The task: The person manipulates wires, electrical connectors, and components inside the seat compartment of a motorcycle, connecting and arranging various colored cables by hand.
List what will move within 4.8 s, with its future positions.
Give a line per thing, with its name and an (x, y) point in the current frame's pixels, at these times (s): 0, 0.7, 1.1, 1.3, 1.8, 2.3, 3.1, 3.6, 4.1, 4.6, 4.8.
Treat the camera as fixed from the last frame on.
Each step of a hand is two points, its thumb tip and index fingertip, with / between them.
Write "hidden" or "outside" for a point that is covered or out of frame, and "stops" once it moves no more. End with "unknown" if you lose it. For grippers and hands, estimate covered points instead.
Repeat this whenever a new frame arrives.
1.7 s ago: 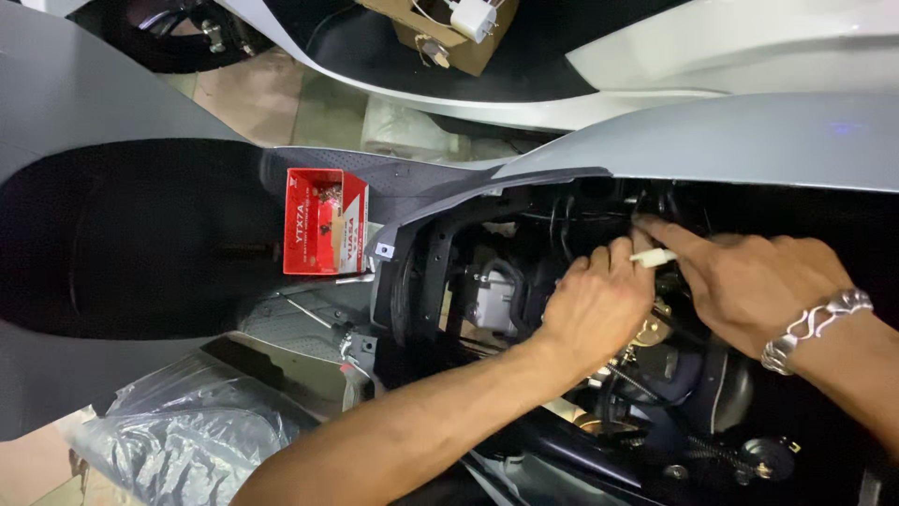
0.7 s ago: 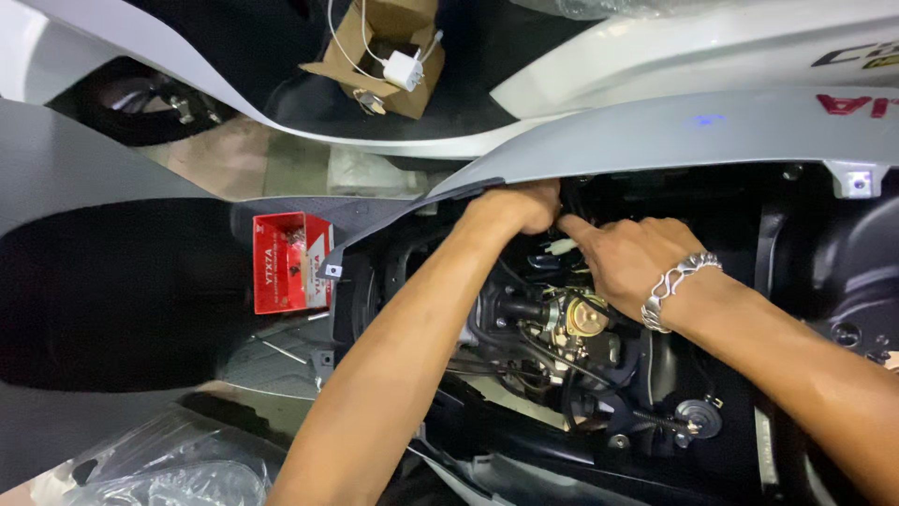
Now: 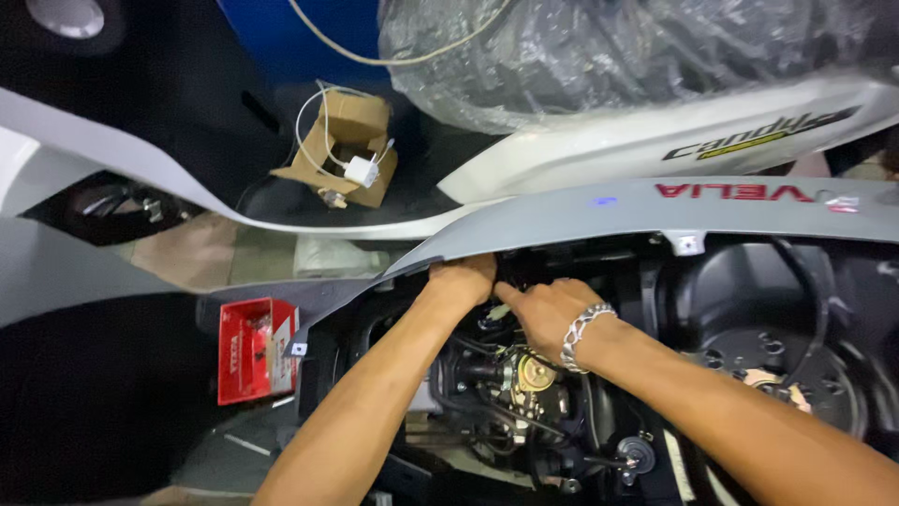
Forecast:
white plastic wire connector: (499, 312) (502, 316) (495, 325) hidden hidden hidden (441, 310) (436, 318) (470, 399) stops
left hand: (485, 272)/(482, 238) (480, 266)/(475, 249) (472, 291)/(468, 259) (450, 343)/(445, 328) outside (497, 14)/(507, 35) outside outside (462, 315)/(399, 286) (436, 312)/(427, 304) (444, 313)/(441, 309)
right hand: (536, 323)/(504, 286) (541, 329)/(507, 293) (529, 339)/(495, 299) (499, 357)/(479, 330) (341, 383)/(316, 369) (401, 333)/(386, 313) (451, 321)/(432, 292) (448, 325)/(435, 288) (481, 395)/(479, 398) (493, 432)/(485, 424) (478, 429)/(478, 428)

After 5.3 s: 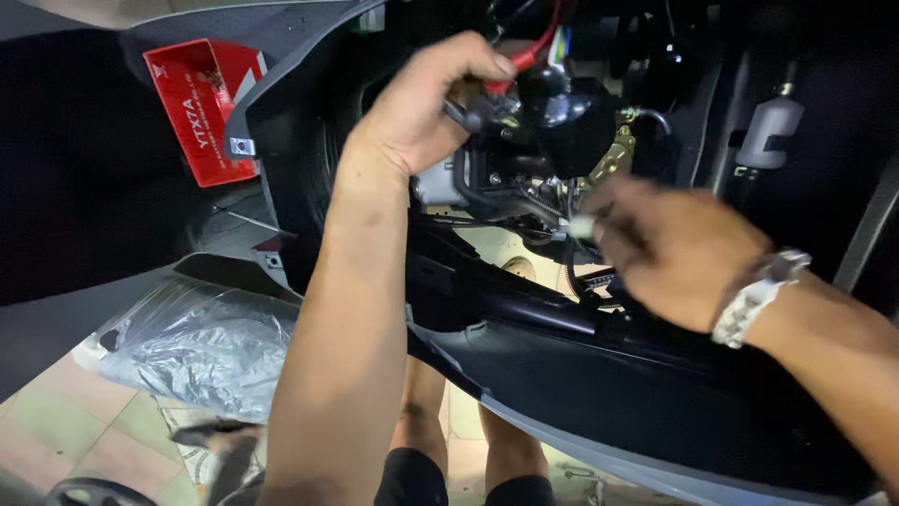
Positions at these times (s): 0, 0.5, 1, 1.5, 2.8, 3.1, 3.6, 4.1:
white plastic wire connector: (582, 226) (449, 160) hidden hidden hidden hidden hidden hidden
metal starter relay with red-capped cable: (489, 93) hidden hidden hidden hidden hidden (504, 3) (490, 44)
wire bundle in glossy black sleeve: (569, 119) (481, 83) (462, 42) (471, 47) (524, 85) (523, 72) (525, 96) (533, 103)
left hand: (495, 55)/(518, 60) (465, 56)/(472, 36) (486, 45)/(445, 29) (490, 47)/(457, 37) (530, 62)/(506, 60) (524, 57)/(480, 24) (523, 81)/(469, 30) (514, 57)/(478, 36)
right hand: (616, 244)/(608, 230) (432, 170)/(480, 148) (479, 315)/(488, 304) (503, 234)/(502, 222) (657, 17)/(676, 12) (672, 28)/(679, 14) (654, 73)/(662, 50) (656, 40)/outside

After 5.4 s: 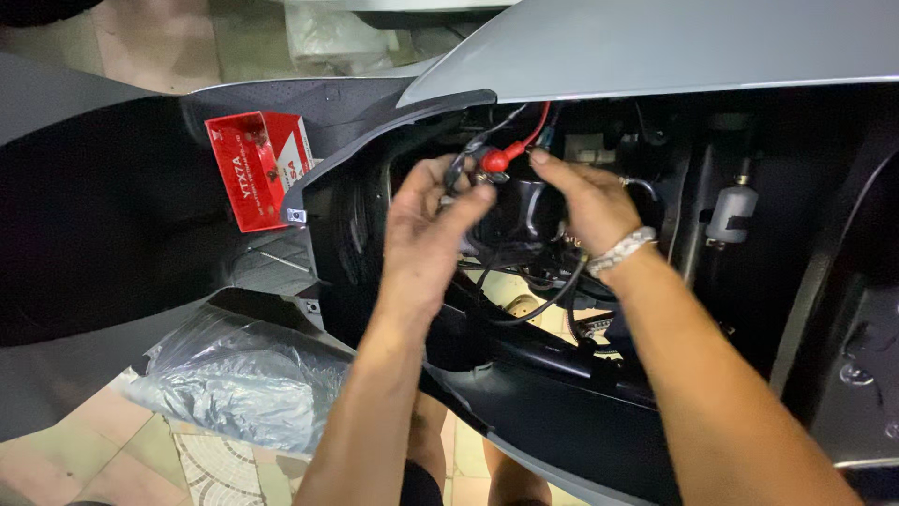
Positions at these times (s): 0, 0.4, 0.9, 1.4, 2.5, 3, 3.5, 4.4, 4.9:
metal starter relay with red-capped cable: (490, 169) (512, 179) (534, 174) (531, 175) (490, 156) (494, 152) (501, 155) (499, 129) (500, 110)
wire bundle in glossy black sleeve: (535, 208) (560, 218) (572, 214) (571, 215) (564, 211) (564, 210) (563, 211) (552, 216) (554, 216)
left hand: (483, 194)/(473, 173) (521, 201)/(499, 186) (480, 117)/(481, 95) (487, 156)/(494, 144) (477, 177)/(488, 152) (476, 167)/(490, 151) (470, 162)/(502, 155) (483, 151)/(476, 123) (486, 123)/(489, 114)
right hand: (540, 154)/(533, 169) (549, 183)/(532, 174) (567, 154)/(543, 159) (564, 159)/(546, 161) (548, 165)/(545, 181) (548, 164)/(543, 179) (547, 165)/(548, 186) (537, 168)/(533, 182) (542, 167)/(535, 184)

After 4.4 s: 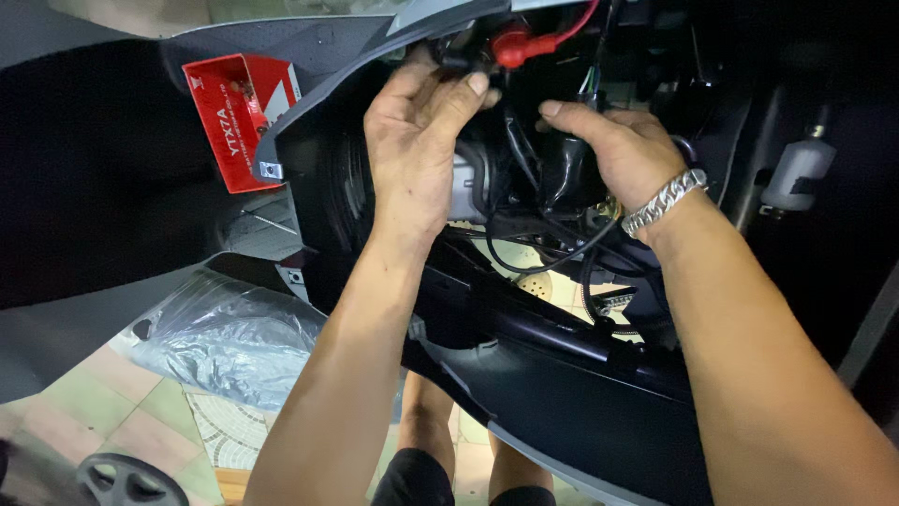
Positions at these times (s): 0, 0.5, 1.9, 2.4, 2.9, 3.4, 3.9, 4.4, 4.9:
metal starter relay with red-capped cable: (499, 53) (500, 27) (473, 44) (473, 46) (479, 38) hidden hidden hidden (475, 54)
wire bundle in glossy black sleeve: (566, 169) (569, 169) (534, 168) (526, 172) (529, 161) hidden hidden hidden hidden
left hand: (478, 84)/(470, 47) (481, 45)/(486, 35) (489, 69)/(466, 33) (501, 59)/(459, 40) (509, 55)/(463, 3) (456, 66)/(460, 46) (444, 59)/(435, 38) (458, 63)/(450, 47) (445, 35)/(445, 25)
right hand: (549, 107)/(544, 128) (555, 105)/(547, 130) (518, 113)/(519, 142) (513, 114)/(518, 156) (515, 102)/(525, 136) (498, 27)/(523, 49) (483, 32)/(509, 32) (493, 48)/(521, 25) (505, 91)/(532, 45)

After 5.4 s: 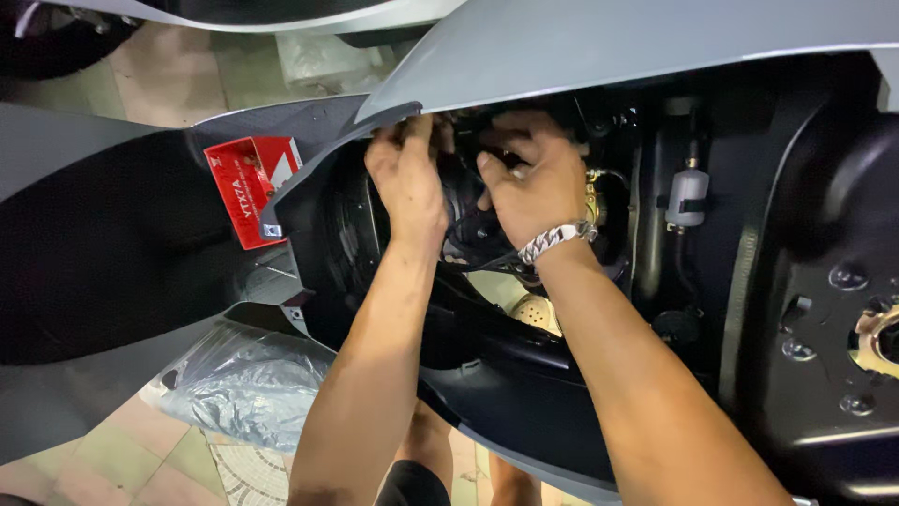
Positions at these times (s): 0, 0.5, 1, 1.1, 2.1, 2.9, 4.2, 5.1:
metal starter relay with red-capped cable: (452, 129) (443, 137) (452, 154) (452, 153) (438, 164) (486, 164) (450, 175) (475, 158)
left hand: (427, 108)/(431, 102) (407, 131)/(421, 137) (408, 169)/(418, 164) (419, 178)/(421, 170) (394, 175)/(398, 157) (480, 186)/(473, 125) (450, 197)/(436, 141) (466, 174)/(462, 141)
right hand: (481, 159)/(495, 115) (463, 195)/(473, 164) (473, 179)/(480, 180) (479, 171)/(484, 164) (470, 170)/(459, 156) (507, 104)/(509, 140) (488, 175)/(484, 153) (495, 171)/(493, 169)

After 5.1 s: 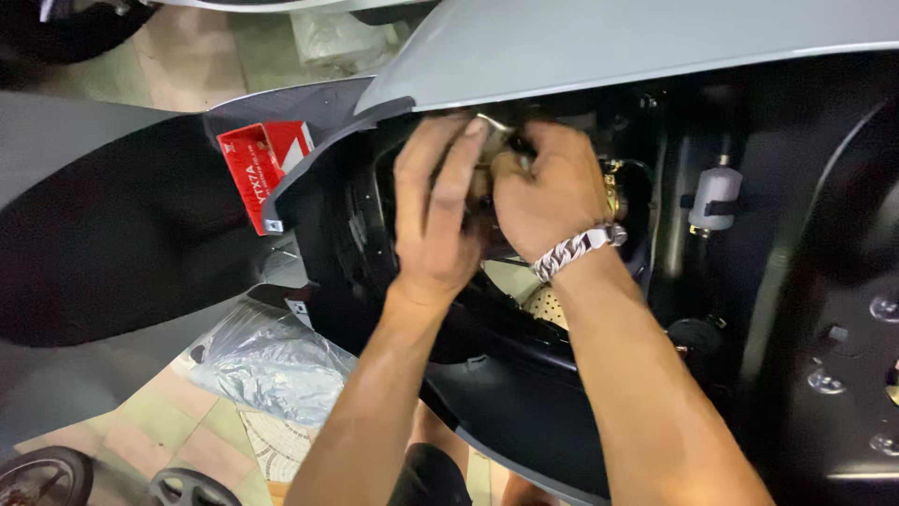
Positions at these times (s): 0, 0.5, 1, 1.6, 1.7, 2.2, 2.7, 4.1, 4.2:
metal starter relay with red-capped cable: (486, 141) (475, 139) (509, 131) (493, 128) (465, 132) (447, 120) (414, 134) hidden hidden
left hand: (476, 159)/(468, 124) (466, 154)/(467, 128) (497, 150)/(498, 147) (489, 161)/(441, 120) (483, 159)/(432, 128) (456, 140)/(398, 118) (429, 147)/(400, 138) (445, 126)/(452, 70) (448, 124)/(448, 61)
right hand: (510, 153)/(508, 150) (475, 150)/(484, 81) (501, 160)/(513, 158) (508, 158)/(522, 130) (500, 144)/(518, 69) (504, 156)/(504, 132) (482, 141)/(524, 97) (482, 126)/(508, 121) (483, 120)/(498, 128)

